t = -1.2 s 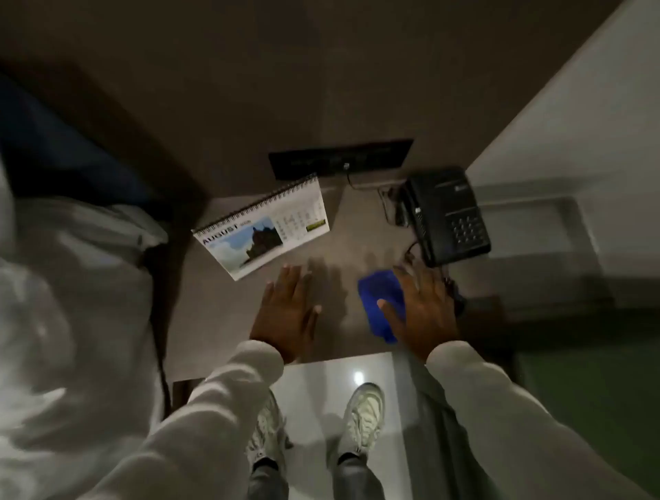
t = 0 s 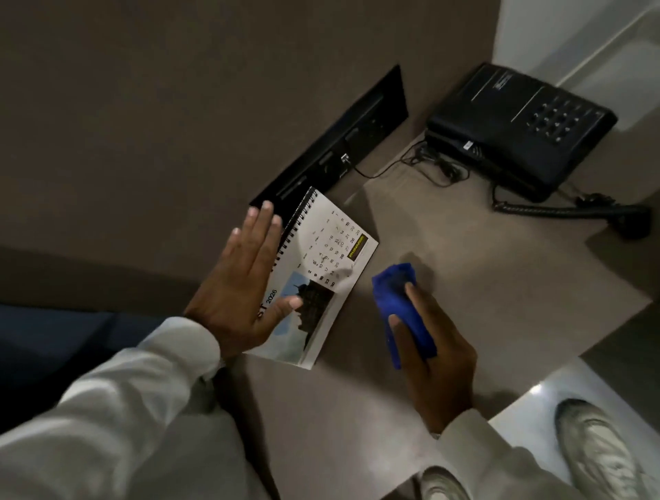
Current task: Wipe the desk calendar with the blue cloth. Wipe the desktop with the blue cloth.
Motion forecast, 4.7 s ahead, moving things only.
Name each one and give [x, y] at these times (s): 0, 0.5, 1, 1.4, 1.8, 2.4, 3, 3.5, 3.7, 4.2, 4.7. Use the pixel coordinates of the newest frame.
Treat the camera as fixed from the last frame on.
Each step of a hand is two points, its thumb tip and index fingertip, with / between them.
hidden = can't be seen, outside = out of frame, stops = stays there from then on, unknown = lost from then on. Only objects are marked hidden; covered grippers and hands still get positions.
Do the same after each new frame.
blue cloth: [401, 309] [318, 284] [317, 277] [321, 288] [322, 288] [320, 263] [328, 231] [324, 243] [348, 233] [355, 354] [510, 273]
left hand: [300, 293]/[275, 217] [317, 302]/[293, 219] [318, 300]/[293, 221] [318, 299]/[294, 221] [318, 300]/[292, 221] [319, 298]/[295, 221] [318, 302]/[293, 222] [315, 305]/[294, 223] [316, 305]/[295, 221] [313, 301]/[293, 225] [259, 324]/[203, 286]
right hand: [397, 321]/[409, 287] [307, 308]/[324, 275] [304, 298]/[319, 267] [308, 309]/[320, 278] [309, 308]/[320, 278] [305, 284]/[319, 255] [315, 252]/[327, 223] [313, 263]/[323, 234] [334, 248]/[347, 222] [352, 381]/[343, 343] [496, 322]/[496, 274]

